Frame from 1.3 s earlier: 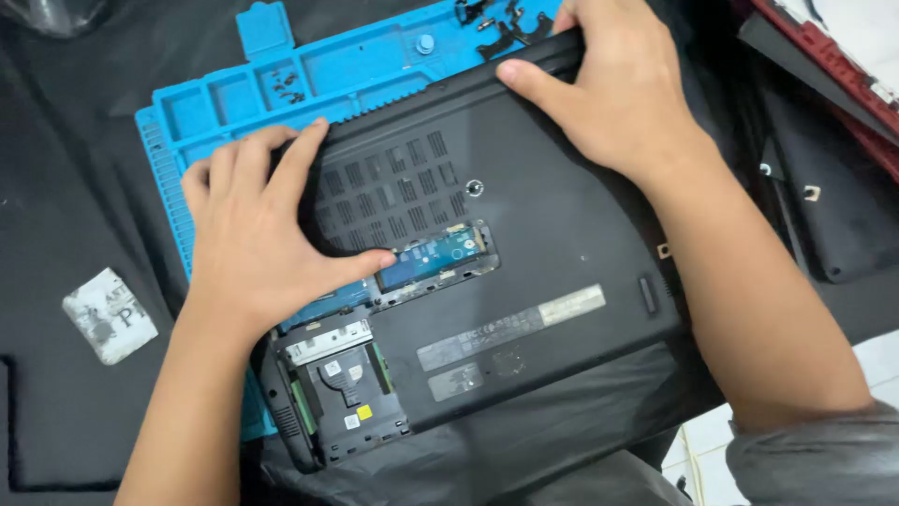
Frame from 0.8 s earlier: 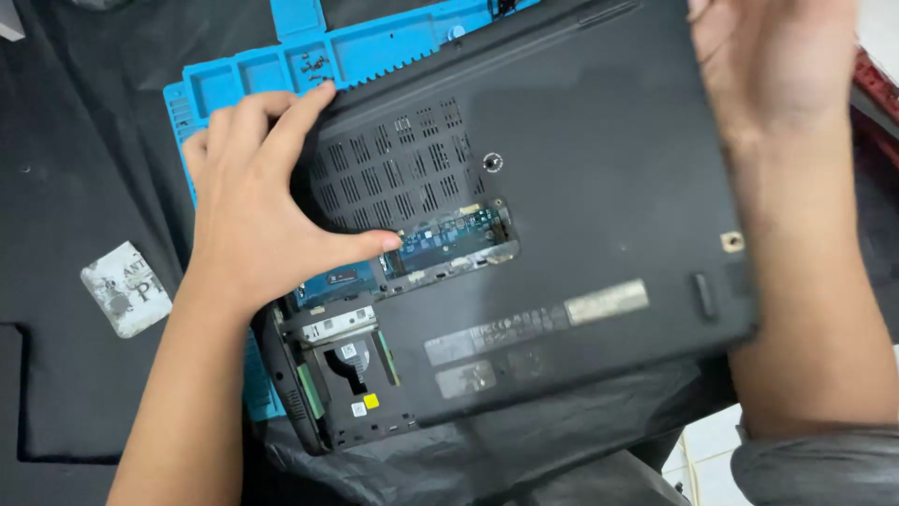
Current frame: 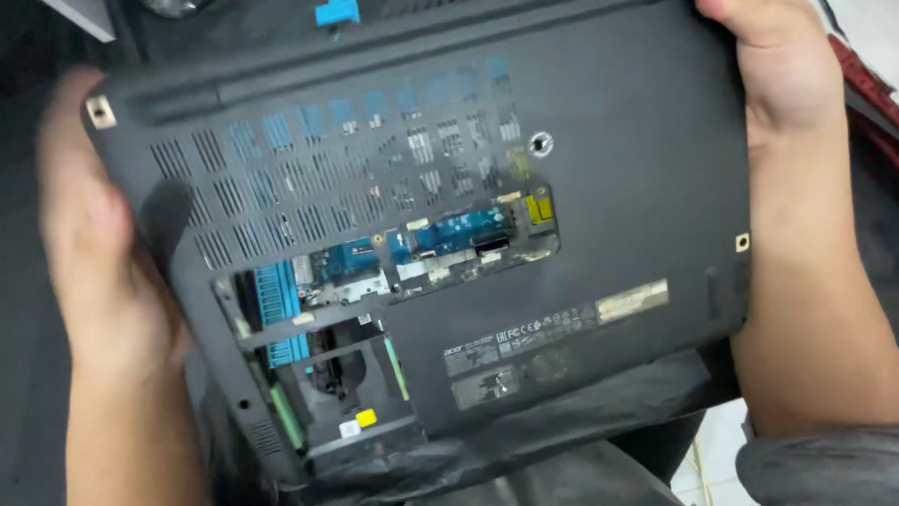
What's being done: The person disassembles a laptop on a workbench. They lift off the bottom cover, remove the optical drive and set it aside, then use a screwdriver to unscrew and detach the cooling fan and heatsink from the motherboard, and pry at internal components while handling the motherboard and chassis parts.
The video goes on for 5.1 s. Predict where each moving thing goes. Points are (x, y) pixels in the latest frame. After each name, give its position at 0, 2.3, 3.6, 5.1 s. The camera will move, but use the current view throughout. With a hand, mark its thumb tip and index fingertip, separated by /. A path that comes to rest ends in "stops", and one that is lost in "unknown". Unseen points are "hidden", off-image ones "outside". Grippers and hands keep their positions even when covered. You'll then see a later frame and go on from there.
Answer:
black laptop bottom cover: (442, 232) (138, 316) stops
black screwdriver with blue cap: hidden hidden (710, 0) outside
left hand: (103, 219)/(127, 112) outside (567, 278)/(585, 161) (526, 263)/(531, 193)
right hand: (706, 8)/(682, 1) (701, 104)/(712, 59) (698, 84)/(726, 47) outside/(875, 18)

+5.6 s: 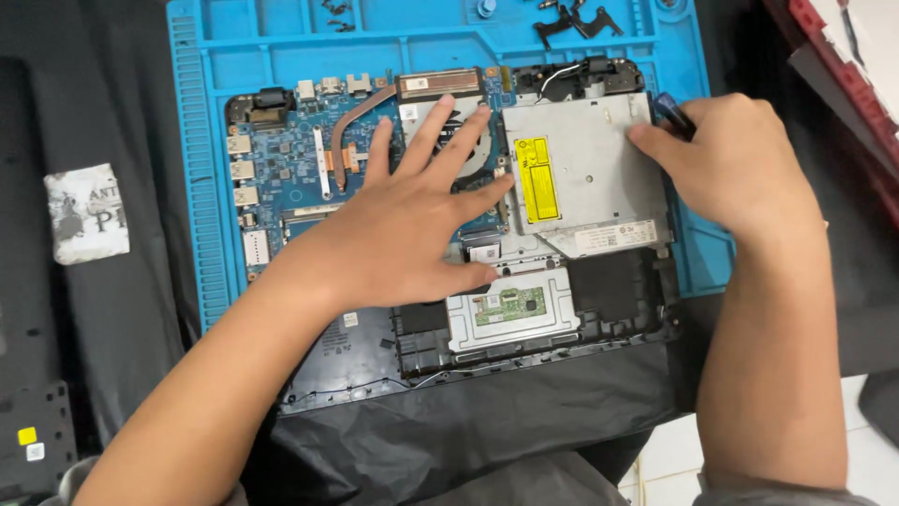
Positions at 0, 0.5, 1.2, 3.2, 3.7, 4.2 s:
silver optical drive with yellow label: (584, 176) (583, 168) (610, 149) outside outside outside
black screwdriver with blue cap: (677, 119) (673, 102) (718, 77) hidden hidden (862, 177)
left hand: (491, 279)/(503, 178) (498, 299)/(503, 174) (507, 290)/(510, 173) outside outside (457, 222)/(471, 147)
right hand: (638, 139)/(683, 151) (655, 118)/(687, 137) (675, 97)/(705, 118) unknown

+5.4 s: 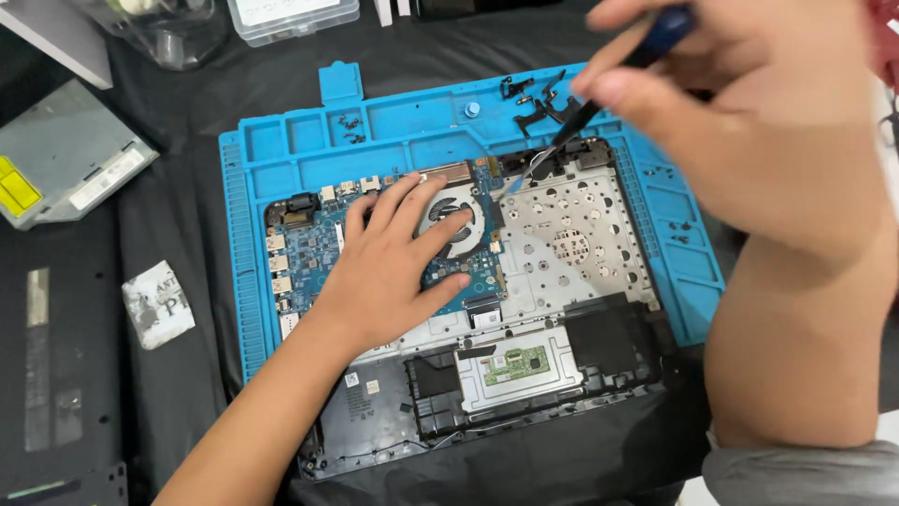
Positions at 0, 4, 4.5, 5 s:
black screwdriver with blue cap: (590, 105) hidden hidden (522, 140)
left hand: (465, 282)/(466, 217) (312, 212)/(315, 209) (308, 216)/(310, 206) (306, 215)/(310, 217)

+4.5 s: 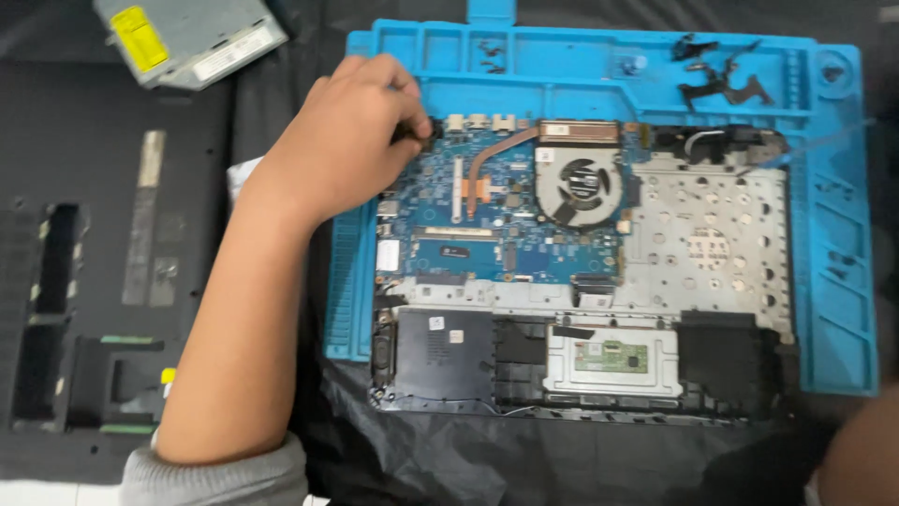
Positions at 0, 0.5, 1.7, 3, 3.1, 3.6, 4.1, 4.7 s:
black screwdriver with blue cap: hidden (698, 115) (432, 134) (425, 136) (421, 138) (420, 141) (434, 123) (450, 85)
left hand: (408, 148)/(413, 137) (405, 145)/(410, 149) (392, 166)/(393, 132) (386, 142)/(393, 125) (391, 140)/(393, 127) (394, 147)/(389, 132) (389, 141)/(389, 132) (395, 146)/(391, 131)

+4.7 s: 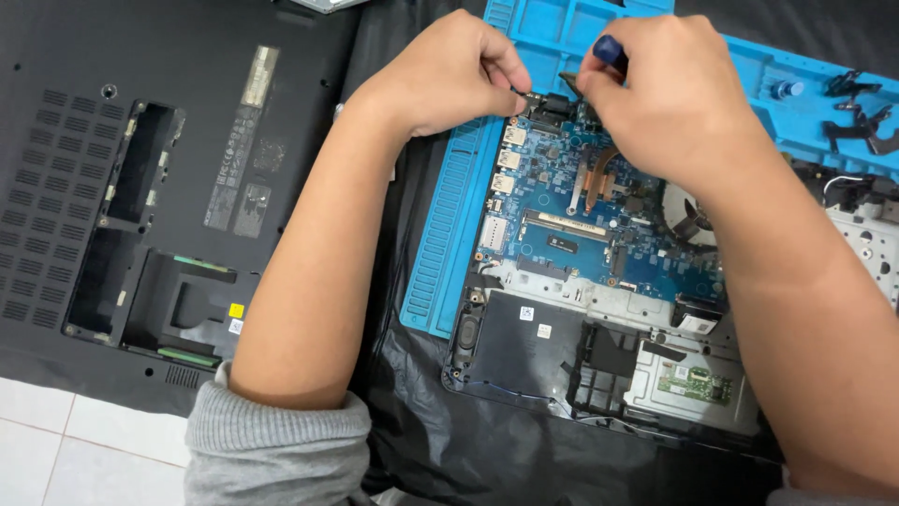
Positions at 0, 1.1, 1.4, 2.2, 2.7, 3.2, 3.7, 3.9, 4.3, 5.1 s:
black screwdriver with blue cap: (605, 53) (660, 53) (738, 131) (835, 79) (743, 106) (722, 107) (712, 111) (712, 131) (731, 137) (733, 113)
left hand: (519, 107)/(517, 90) (549, 137)/(518, 94) (546, 135)/(520, 91) (538, 132)/(513, 92) (535, 156)/(511, 93) stops
right hand: (586, 73)/(595, 73) (623, 78)/(641, 50) (671, 142)/(697, 125) (872, 77)/(872, 60) (754, 86)/(768, 71) (733, 82)/(755, 73) (707, 89)/(752, 70) (719, 115)/(729, 91) (763, 131)/(766, 113) (756, 82)/(778, 62)

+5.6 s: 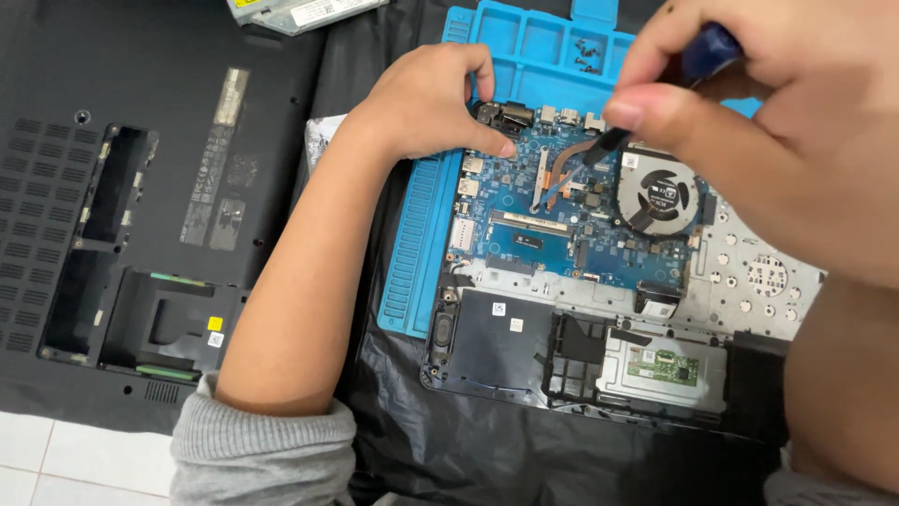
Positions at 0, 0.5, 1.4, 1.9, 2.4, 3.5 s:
black screwdriver with blue cap: (632, 119) (632, 116) (618, 103) (620, 112) (628, 94) (612, 99)
left hand: (503, 161)/(475, 102) (511, 142)/(500, 82) (564, 89)/(570, 87) (546, 118)/(539, 104) (545, 116)/(535, 105) (541, 118)/(534, 113)
right hand: (624, 94)/(633, 83) (633, 101)/(618, 55) (678, 78)/(651, 63) (641, 87)/(635, 44) (647, 80)/(650, 59) (667, 67)/(642, 45)

